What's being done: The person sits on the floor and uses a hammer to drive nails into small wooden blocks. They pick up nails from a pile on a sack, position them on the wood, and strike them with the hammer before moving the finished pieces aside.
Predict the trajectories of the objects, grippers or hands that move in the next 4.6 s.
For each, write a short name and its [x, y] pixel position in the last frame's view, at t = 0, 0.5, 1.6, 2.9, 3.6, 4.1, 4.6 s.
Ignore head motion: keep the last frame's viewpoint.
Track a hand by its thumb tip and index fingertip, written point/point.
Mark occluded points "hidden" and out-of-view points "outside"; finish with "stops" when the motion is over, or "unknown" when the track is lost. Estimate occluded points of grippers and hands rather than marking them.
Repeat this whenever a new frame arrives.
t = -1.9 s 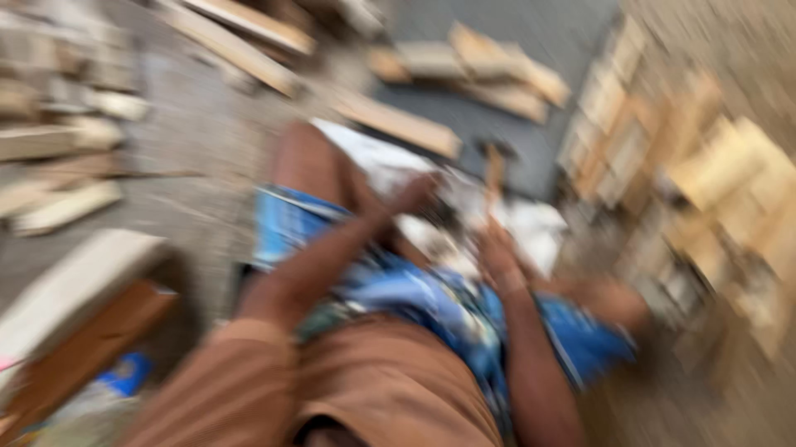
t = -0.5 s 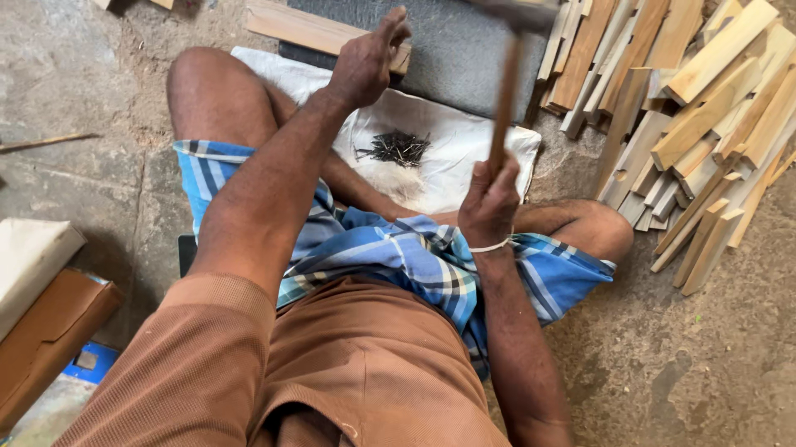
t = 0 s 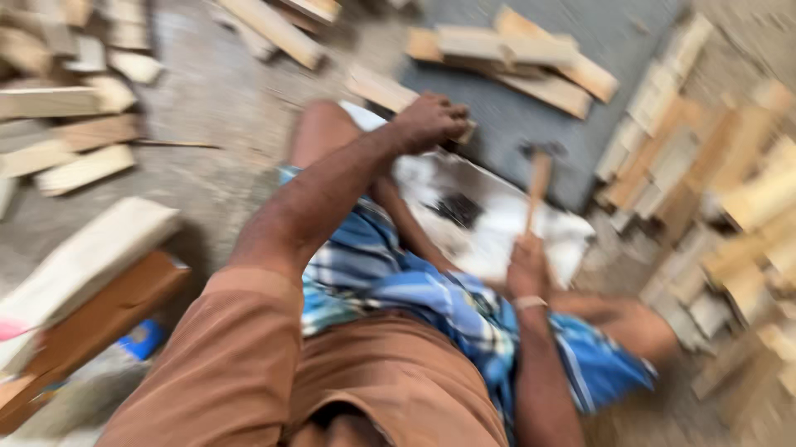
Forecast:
wooden-handled hammer: [536, 192] [517, 179] [522, 198] [513, 199] [516, 172] [509, 154] [501, 161]
pale greyish wooden block: [404, 103] hidden outside stops
reddish-brown wooden block: [505, 47] [505, 47] [431, 122] [424, 113] [413, 92] [406, 85] [414, 92]
left hand: [440, 126]/[454, 123] [416, 42]/[419, 3] [411, 131]/[429, 112] [444, 197]/[456, 179] [478, 120]/[485, 101] [473, 114]/[479, 94] [470, 134]/[478, 83]
right hand: [504, 242]/[514, 237] [492, 209]/[490, 219] [500, 225]/[496, 236] [494, 222]/[493, 228] [500, 205]/[496, 218] [503, 199]/[517, 192] [500, 207]/[511, 209]

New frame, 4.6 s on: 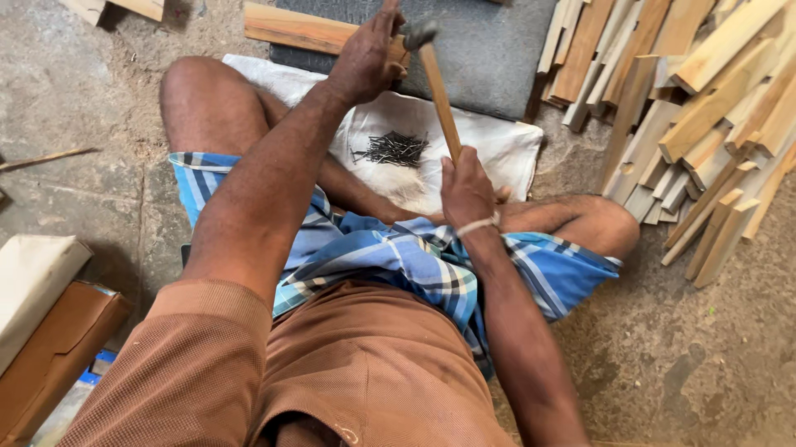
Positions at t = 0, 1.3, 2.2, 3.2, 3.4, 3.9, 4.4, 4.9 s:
wooden-handled hammer: [440, 99] [453, 123] [459, 133] [472, 75] [444, 83] [520, 88] [443, 85] [480, 111]
reddish-brown wooden block: [326, 35] [343, 64] [343, 64] [323, 25] [324, 25] [328, 27] [308, 28] outside
left hand: [403, 73]/[397, 9] [416, 155]/[419, 145] [416, 155]/[424, 137] [403, 45]/[409, 21] [407, 44]/[403, 33] [409, 64]/[401, 28] [397, 62]/[409, 32] outside
right hand: [449, 153]/[462, 151] [453, 163]/[451, 173] [449, 166]/[449, 173] [461, 144]/[470, 138] [450, 137]/[466, 131] [479, 142]/[487, 132] [449, 144]/[458, 146] [462, 150]/[458, 156]

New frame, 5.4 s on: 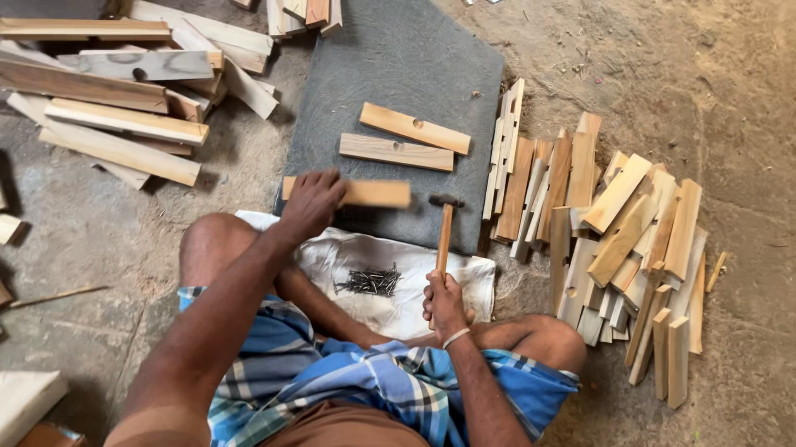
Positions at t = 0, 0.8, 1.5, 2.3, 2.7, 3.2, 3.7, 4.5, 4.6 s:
wooden-handled hammer: [443, 243] [421, 242] [431, 239] [423, 205] [473, 222] [433, 234] [435, 239] [416, 245] [411, 236]
golden wooden block: [347, 191] [331, 192] [331, 192] [319, 170] [325, 170] [332, 173] [350, 196] [325, 192] [325, 192]
left hand: [338, 202]/[343, 183] [380, 271]/[383, 255] [368, 233]/[377, 228] [385, 184]/[384, 166] [374, 176]/[380, 152] [376, 168]/[376, 144] [345, 219]/[336, 203] [380, 270]/[384, 264] [377, 268]/[385, 253]
right hand: [435, 273]/[428, 280] [418, 272]/[418, 283] [420, 272]/[415, 274] [422, 249]/[434, 248] [439, 258]/[446, 252] [428, 264]/[427, 276] [429, 269]/[427, 280] [410, 277]/[412, 283] [409, 272]/[411, 277]

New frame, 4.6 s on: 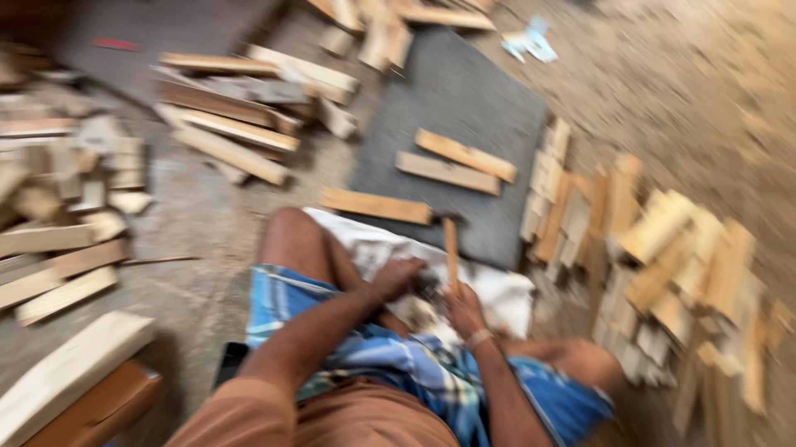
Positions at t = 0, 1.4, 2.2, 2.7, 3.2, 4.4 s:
wooden-handled hammer: [451, 255] [470, 232] [472, 230] [454, 232] [459, 235] [508, 268]
golden wooden block: [376, 206] [368, 198] [371, 193] [368, 196] [374, 199] [254, 71]
pale notched wooden block: [448, 173] [448, 173] [448, 173] [448, 173] [448, 173] [457, 192]
left hand: [417, 282]/[425, 269] [427, 208]/[429, 188] [427, 203]/[430, 176] [426, 204]/[429, 184] [419, 206]/[429, 177] [418, 203]/[420, 194]
right hand: [446, 288]/[448, 293] [462, 273]/[469, 275] [462, 268]/[471, 265] [456, 268]/[469, 265] [459, 281]/[470, 281] [485, 290]/[485, 300]

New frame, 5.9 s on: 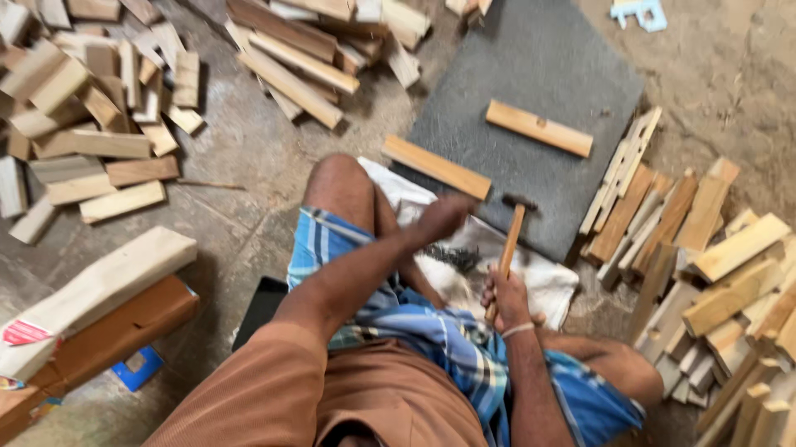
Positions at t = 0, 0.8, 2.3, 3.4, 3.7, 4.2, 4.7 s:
wooden-handled hammer: [510, 245] [520, 219] [559, 217] [511, 241] [502, 241] [509, 246] [513, 238]
pale notched wooden block: [437, 168] [430, 155] [432, 152] [449, 168] stops
left hand: [466, 209]/[472, 208] [483, 180]/[491, 164] [478, 194]/[485, 154] [446, 210]/[449, 194] [449, 259]/[455, 258] [450, 241]/[463, 241] [461, 198]/[469, 200]
right hand: [493, 267]/[492, 273] [505, 256]/[504, 266] [522, 257]/[531, 254] [497, 267]/[492, 277] [490, 268]/[487, 279] [488, 267]/[486, 275] [493, 262]/[491, 269]

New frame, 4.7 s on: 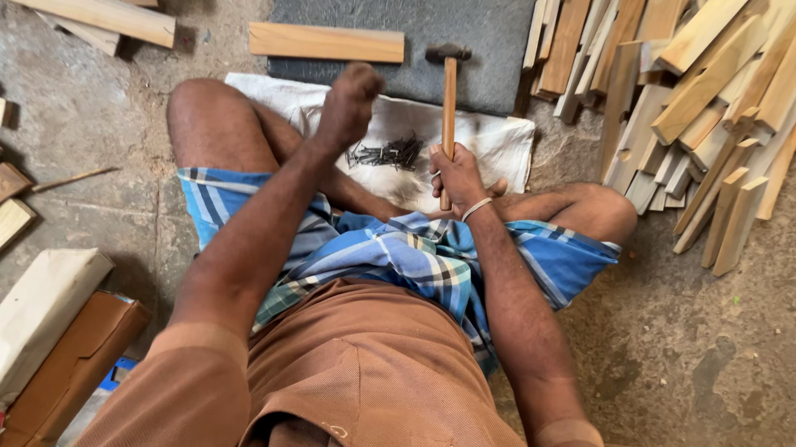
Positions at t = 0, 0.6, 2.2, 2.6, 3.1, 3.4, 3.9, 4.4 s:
wooden-handled hammer: [448, 112] [448, 91] [479, 97] [468, 97] [474, 99] [455, 127] [426, 119] [444, 114]
orange notched wooden block: outside outside outside outside [338, 33] [281, 60] stops
left hand: [371, 84]/[381, 82] [398, 32]/[392, 30] outside outside [294, 40]/[303, 15] [394, 143]/[400, 131] [389, 158]/[394, 147] [370, 56]/[376, 36]
right hand: [432, 149]/[434, 157] [440, 135]/[441, 150] [458, 137]/[458, 149] [450, 134]/[449, 146] [452, 140]/[451, 153] [441, 165]/[442, 176] [419, 159]/[422, 168] [431, 152]/[430, 158]

